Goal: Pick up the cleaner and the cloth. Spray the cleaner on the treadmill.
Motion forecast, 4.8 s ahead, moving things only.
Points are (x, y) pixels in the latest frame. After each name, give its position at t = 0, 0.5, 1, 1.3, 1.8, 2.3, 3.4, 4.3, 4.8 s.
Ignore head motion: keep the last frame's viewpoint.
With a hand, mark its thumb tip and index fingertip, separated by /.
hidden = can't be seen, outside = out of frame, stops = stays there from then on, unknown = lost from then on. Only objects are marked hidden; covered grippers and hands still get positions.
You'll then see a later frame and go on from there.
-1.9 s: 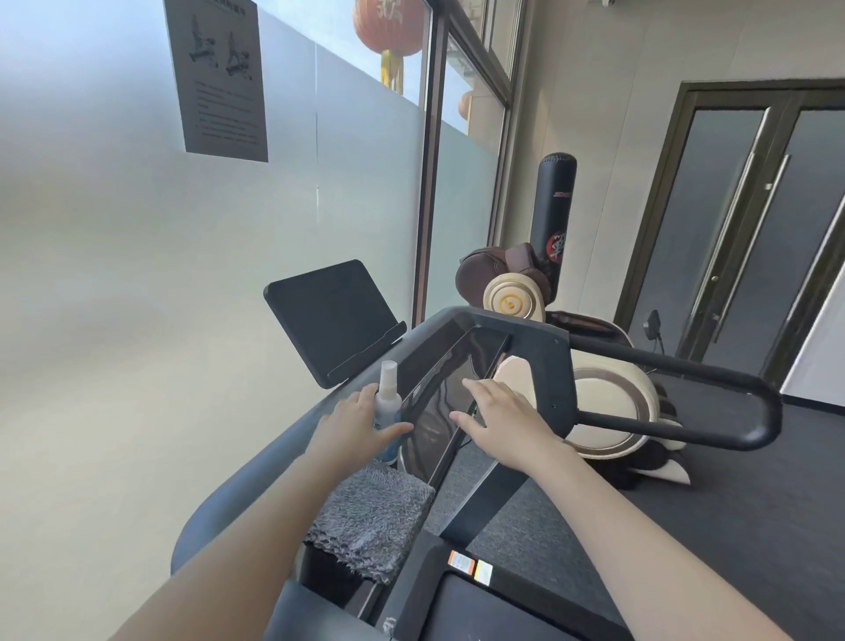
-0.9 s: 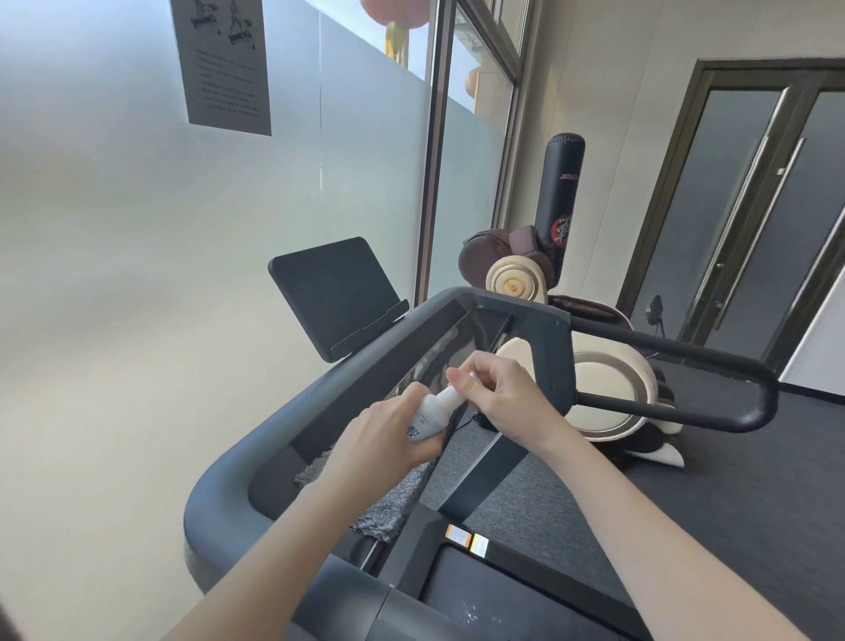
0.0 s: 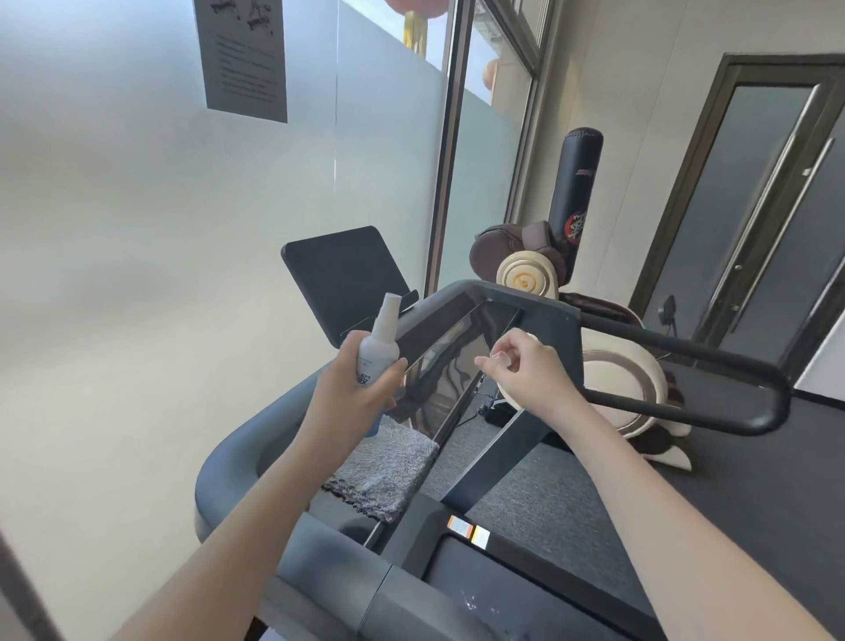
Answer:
white and blue spray bottle: (374, 366) (331, 378) (332, 377) (333, 376) (332, 376) (331, 375) (524, 488) outside outside
small clear bottle cap: (503, 359) (421, 385) (421, 400) (420, 415) stops
folded gray cloth: (383, 467) (383, 467) (383, 467) (383, 467) (367, 466) (369, 461) (720, 599) hidden outside
left hand: (402, 362)/(389, 356) (357, 373)/(343, 370) (358, 371)/(345, 369) (358, 369)/(345, 365) (356, 372)/(343, 367) (362, 370)/(345, 364) (569, 474)/(537, 455) outside outside
right hand: (476, 355)/(491, 356) (404, 386)/(415, 383) (405, 401)/(416, 394) (401, 383)/(410, 370) (359, 416)/(378, 411) (368, 402)/(373, 402) (670, 444)/(681, 443) outside outside

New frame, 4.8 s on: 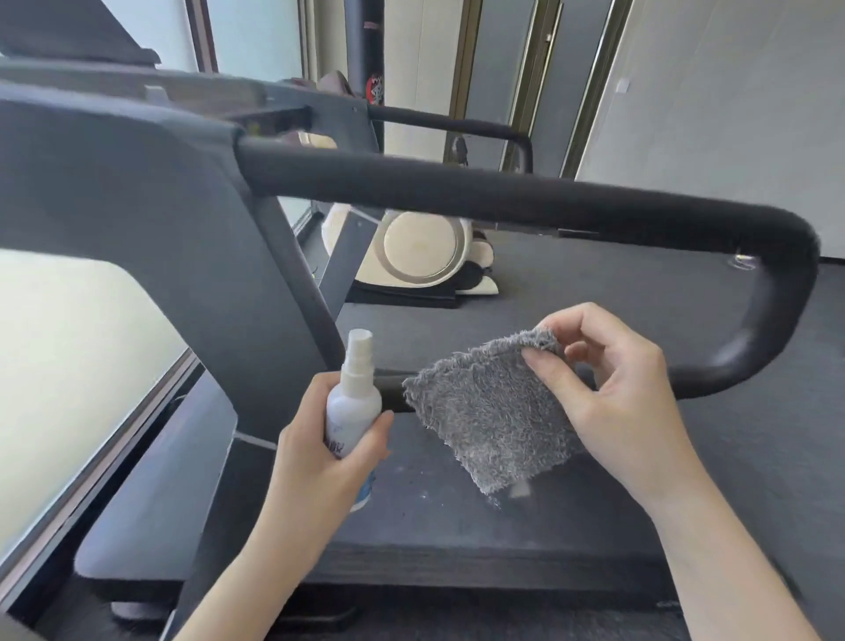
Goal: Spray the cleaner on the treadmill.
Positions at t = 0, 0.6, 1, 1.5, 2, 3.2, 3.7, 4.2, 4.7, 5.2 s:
white and blue spray bottle: (353, 420) (378, 516) (368, 488) (356, 490) (342, 465) (310, 475) (303, 482) (271, 510) (274, 503) (286, 439)
folded gray cloth: (495, 411) (445, 536) (439, 532) (443, 528) (413, 467) (380, 444) (381, 448) (373, 452) (368, 454) (377, 433)
left hand: (393, 424)/(375, 409) (401, 517)/(391, 509) (387, 483)/(378, 483) (375, 484)/(366, 485) (358, 456)/(352, 460) (322, 469)/(315, 460) (316, 458)/(301, 486) (292, 463)/(282, 495) (302, 456)/(283, 489) (305, 409)/(297, 431)
right hand: (522, 350)/(532, 352) (470, 483)/(473, 487) (462, 473)/(464, 483) (461, 469)/(462, 480) (416, 421)/(420, 422) (363, 418)/(364, 417) (369, 425)/(373, 424) (364, 427)/(366, 426) (359, 428)/(362, 428) (371, 410)/(374, 409)

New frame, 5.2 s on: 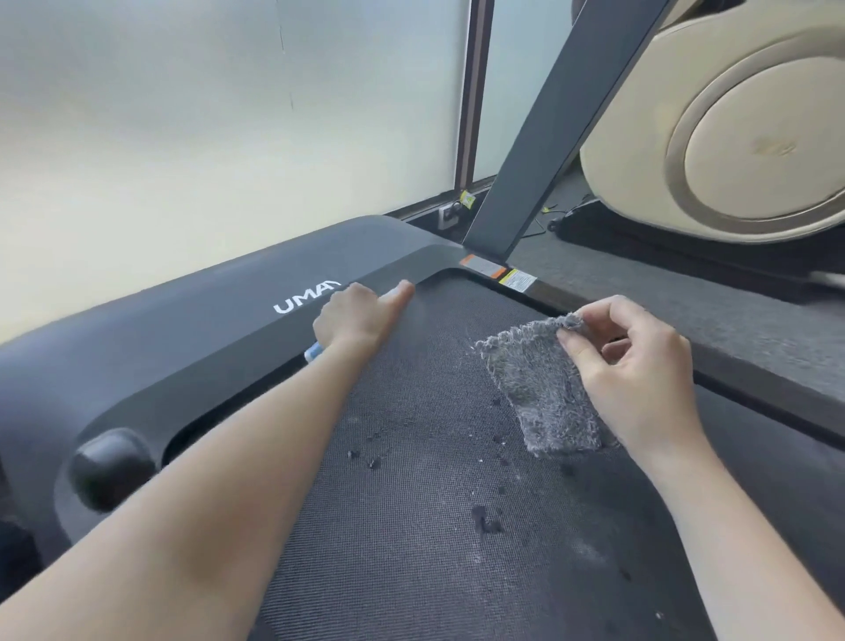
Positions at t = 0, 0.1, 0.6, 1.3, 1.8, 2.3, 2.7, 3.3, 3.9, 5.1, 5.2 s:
white and blue spray bottle: (345, 326) (360, 318) hidden hidden hidden hidden (427, 591) (550, 443) (595, 439) outside (382, 632)
folded gray cloth: (547, 385) (553, 382) (585, 381) (666, 444) (623, 498) (602, 542) (801, 590) outside outside outside outside
left hand: (405, 281)/(377, 323) (434, 276)/(397, 312) (501, 282)/(463, 325) (508, 324)/(463, 374) (391, 441)/(307, 496) (366, 557)/(268, 588) (576, 589)/(456, 586) (668, 418)/(595, 452) (701, 418)/(637, 449) outside (531, 620)/(419, 609)
right hand: (558, 328)/(567, 328) (567, 327)/(576, 326) (600, 332)/(609, 333) (689, 373)/(699, 376) (658, 415)/(673, 417) (647, 451)/(661, 457) outside outside outside outside outside

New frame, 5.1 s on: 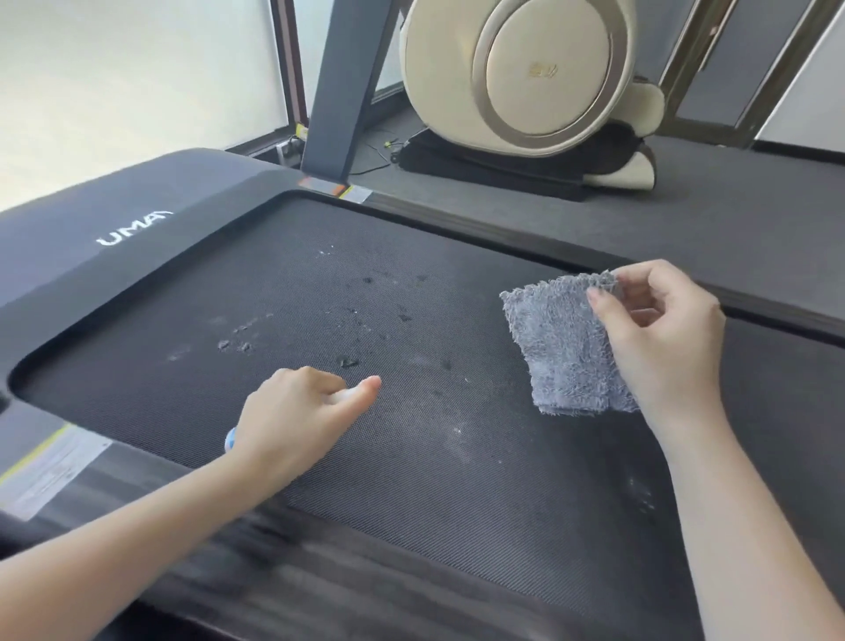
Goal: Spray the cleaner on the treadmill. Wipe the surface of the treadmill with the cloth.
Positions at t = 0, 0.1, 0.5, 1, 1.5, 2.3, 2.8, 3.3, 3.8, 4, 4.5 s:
white and blue spray bottle: (291, 418) (266, 410) (182, 387) (69, 355) outside outside outside (17, 307) (58, 294) (72, 286) (91, 286)
folded gray cloth: (569, 346) (541, 336) (368, 300) (153, 299) (181, 348) (161, 352) (256, 286) (127, 376) (201, 291) (248, 256) (345, 222)
left hand: (374, 379)/(312, 415) (361, 359)/(298, 405) (238, 267)/(214, 345) (34, 231)/(26, 325) (28, 257)/outside (55, 267)/(23, 298) (64, 265)/(25, 297) (83, 262)/(41, 296) (117, 256)/(91, 287) (125, 247)/(103, 276) (143, 253)/(124, 279)
right hand: (593, 285)/(602, 283) (558, 278)/(567, 275) (373, 246)/(377, 246) (125, 241)/(133, 240) (168, 295)/(173, 291) (122, 377)/(91, 349) (221, 286)/(214, 267) (101, 393)/(52, 378) (190, 294)/(160, 276) (238, 255)/(219, 240) (340, 220)/(333, 211)

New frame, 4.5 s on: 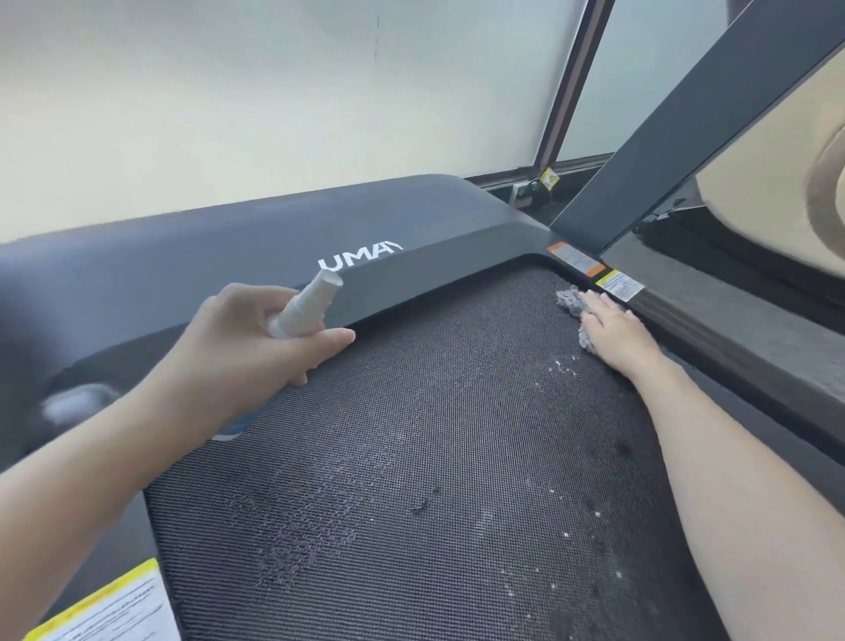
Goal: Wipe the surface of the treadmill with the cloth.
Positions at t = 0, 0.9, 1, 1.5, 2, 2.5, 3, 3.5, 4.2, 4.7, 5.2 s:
white and blue spray bottle: (273, 353) (323, 401) (315, 410) (303, 433) (320, 429) (361, 421) (401, 441) (373, 471) (387, 499) (459, 509) (486, 490)
folded gray cloth: (590, 316) (484, 420) (449, 460) outside (493, 425) (659, 369) (633, 404) outside outside (646, 538) (745, 454)
left hand: (351, 325)/(313, 352) (416, 370)/(366, 396) (412, 380)/(358, 403) (400, 404)/(352, 427) (409, 398)/(369, 423) (443, 398)/(406, 418) (486, 422)/(444, 441) (465, 452)/(420, 473) (494, 486)/(438, 501) (554, 501)/(504, 517) (574, 488)/(517, 495)
right hand: (586, 314)/(579, 295) (447, 415)/(440, 367) (409, 456)/(398, 398) outside (487, 435)/(460, 392) (650, 369)/(642, 344) (614, 399)/(600, 365) outside/(382, 605) outside (641, 549)/(602, 483) (734, 454)/(716, 416)

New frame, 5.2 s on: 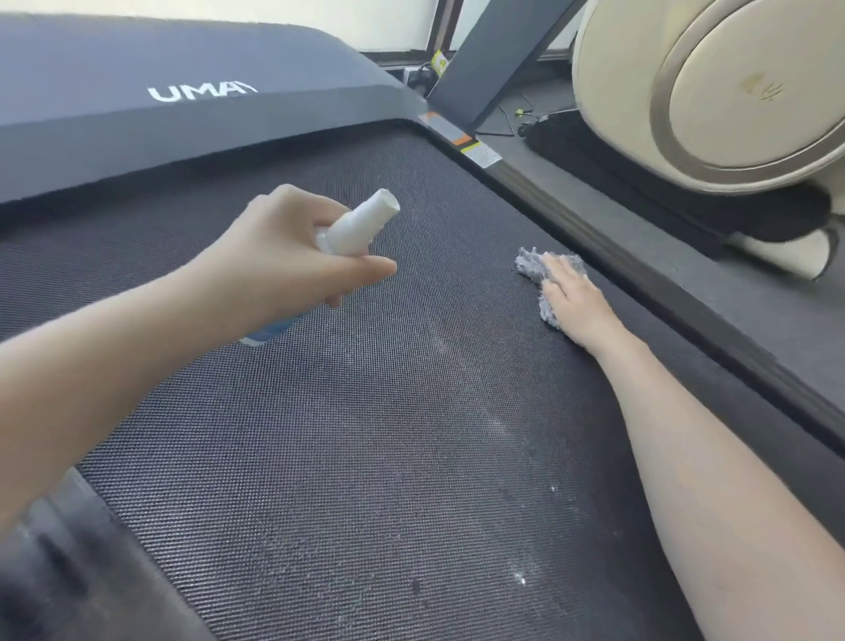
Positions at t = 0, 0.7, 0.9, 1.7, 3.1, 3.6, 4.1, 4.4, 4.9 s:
white and blue spray bottle: (317, 267) (294, 222) (310, 236) (325, 292) (478, 381) (493, 392) (461, 380) (469, 404) (460, 460)
folded gray cloth: (554, 282) (576, 275) (548, 289) (345, 581) (584, 332) (637, 323) (645, 348) (593, 421) outside
left hand: (390, 260)/(346, 273) (379, 222)/(332, 238) (391, 241)/(344, 253) (425, 281)/(378, 300) (563, 374)/(514, 384) (578, 389)/(520, 396) (559, 369)/(506, 388) (575, 390)/(522, 414) (611, 451)/(531, 465)
right hand: (546, 281)/(539, 257) (563, 275)/(564, 254) (537, 286)/(538, 260) (327, 616)/(286, 534) (583, 332)/(567, 301) (633, 325)/(623, 299) (637, 350)/(627, 319) (582, 421)/(565, 374) outside

